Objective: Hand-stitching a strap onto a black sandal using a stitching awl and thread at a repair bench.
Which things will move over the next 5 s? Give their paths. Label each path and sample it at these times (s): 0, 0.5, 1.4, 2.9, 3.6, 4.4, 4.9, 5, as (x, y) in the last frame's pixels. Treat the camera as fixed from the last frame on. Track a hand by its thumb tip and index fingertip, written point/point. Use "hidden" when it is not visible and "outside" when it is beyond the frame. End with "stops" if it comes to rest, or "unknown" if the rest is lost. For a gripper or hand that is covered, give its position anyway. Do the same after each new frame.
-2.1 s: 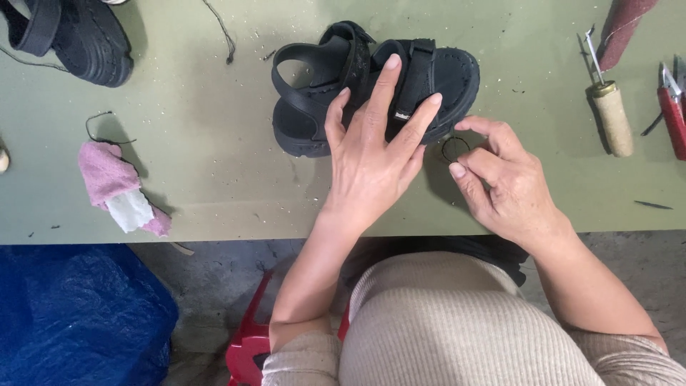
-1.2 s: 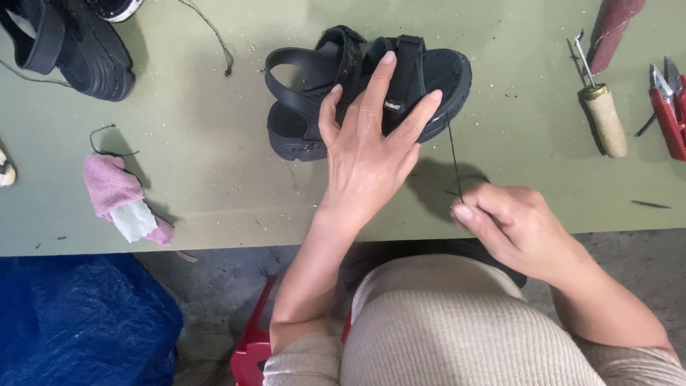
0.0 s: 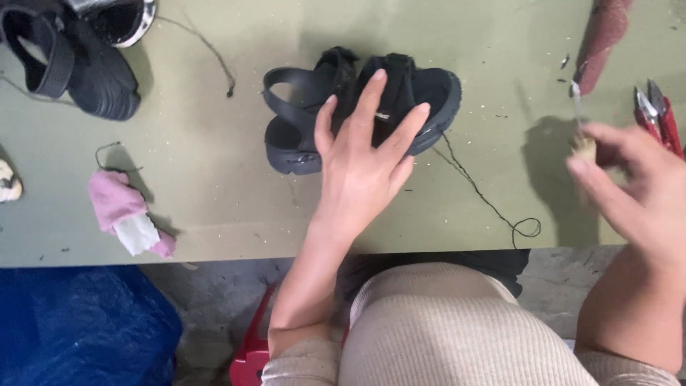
black strapped sandal: (361, 114) (364, 118) (362, 121) (349, 109) stops
wooden-handled stitching awl: (584, 148) (477, 195) (475, 203) (454, 198) (461, 185) (456, 184) (448, 190) (447, 192)
black stitching thread with looped end: (485, 198) hidden hidden hidden (438, 149) (434, 153) (498, 222) (515, 241)
left hand: (394, 143)/(420, 111) (392, 138)/(424, 119) (397, 146)/(426, 129) (376, 136)/(406, 113) (368, 134)/(402, 119) (356, 141)/(399, 111) (382, 143)/(394, 106) (367, 145)/(394, 109)
right hand: (575, 162)/(585, 131) (477, 205)/(464, 164) (473, 212)/(461, 173) (453, 205)/(438, 163) (497, 206)/(438, 167) (461, 182)/(432, 161) (433, 191)/(425, 159) (432, 188)/(426, 159)

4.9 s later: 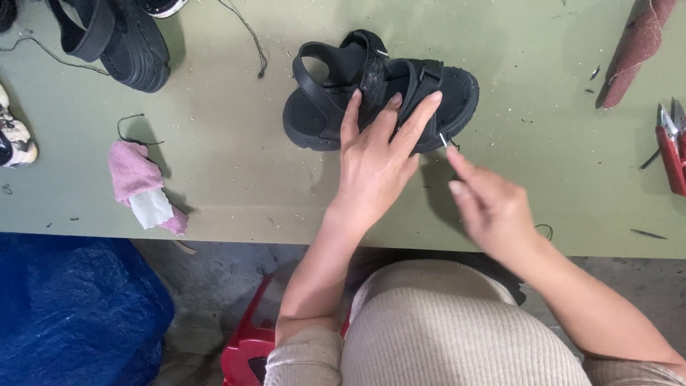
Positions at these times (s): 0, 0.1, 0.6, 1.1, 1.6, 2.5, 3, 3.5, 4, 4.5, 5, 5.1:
wooden-handled stitching awl: (472, 188) (468, 190) (464, 195) (473, 188) (485, 171) (488, 168) (480, 164) (476, 171) (462, 185) stops
black stitching thread with looped end: (523, 219) (538, 234) stops
left hand: (409, 136)/(432, 98) (395, 136)/(432, 101) (410, 144)/(439, 107) (408, 145)/(432, 101) (411, 147)/(433, 87) (411, 139)/(435, 82) (412, 136)/(434, 86) (411, 139)/(434, 89) (411, 144)/(433, 94) stops
right hand: (454, 188)/(451, 156) (452, 186)/(451, 156) (449, 188)/(446, 155) (467, 179)/(452, 149) (467, 170)/(449, 140) (467, 164)/(450, 137) (471, 168)/(454, 137) (460, 172)/(449, 141) (458, 177)/(445, 142) (447, 177)/(459, 158) (446, 182)/(452, 162) (447, 182)/(450, 165)

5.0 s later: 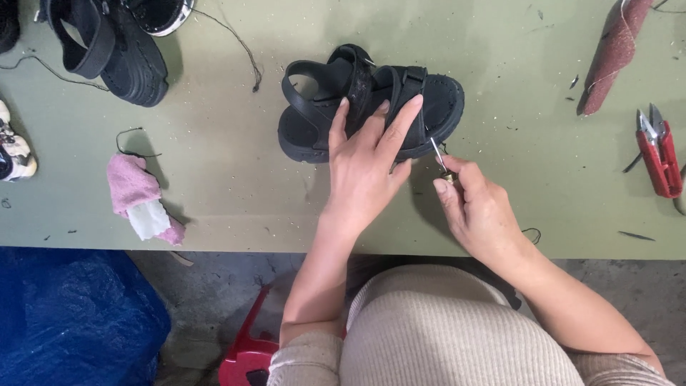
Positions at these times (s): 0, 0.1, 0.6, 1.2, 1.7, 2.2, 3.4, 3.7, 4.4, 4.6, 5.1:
wooden-handled stitching awl: (452, 186) (452, 186) (452, 190) (459, 201) (463, 197) (450, 201) (461, 200) (468, 208) (468, 190) (469, 198) (468, 197)
right hand: (438, 186)/(443, 167) (439, 186)/(441, 170) (448, 187)/(442, 150) (462, 187)/(439, 149) (468, 184)/(441, 147) (447, 198)/(436, 158) (449, 203)/(446, 168) (476, 194)/(443, 175) (459, 189)/(462, 164) (460, 198)/(450, 181) (462, 198)/(462, 179)

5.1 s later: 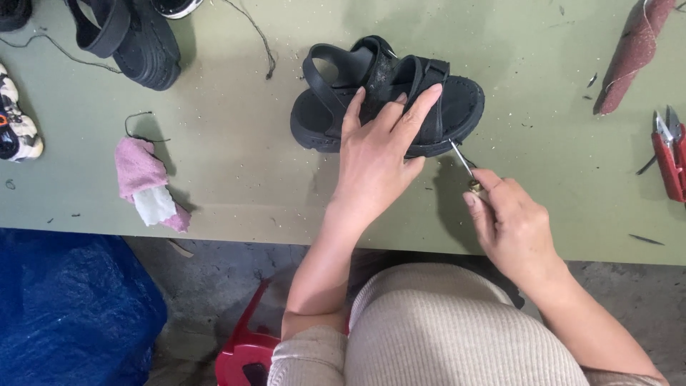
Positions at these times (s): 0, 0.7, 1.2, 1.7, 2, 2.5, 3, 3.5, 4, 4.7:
wooden-handled stitching awl: (480, 194) (486, 207) (481, 196) (490, 184) (489, 181) (517, 177) (536, 149) (531, 148) (537, 156) (544, 152)
right hand: (474, 196)/(475, 176) (480, 210)/(463, 194) (474, 198)/(466, 170) (481, 183)/(488, 163) (485, 183)/(490, 159) (512, 185)/(519, 166) (536, 170)/(528, 149) (546, 144)/(522, 136) (539, 176)/(536, 148) (553, 166)/(557, 146)

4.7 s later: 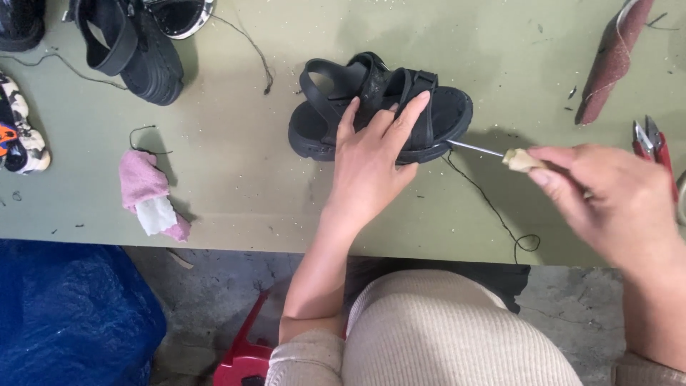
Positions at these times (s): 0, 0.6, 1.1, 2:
wooden-handled stitching awl: (524, 162) (546, 237) (498, 160) (498, 172)
black stitching thread with looped end: (490, 204) (490, 204) (490, 204) (455, 175)
left hand: (398, 154)/(421, 96) (403, 145)/(421, 92) (412, 150)/(429, 114) (417, 159)/(430, 113)
right hand: (533, 175)/(536, 156) (545, 246)/(534, 220) (460, 166)/(476, 123) (463, 169)/(465, 171)

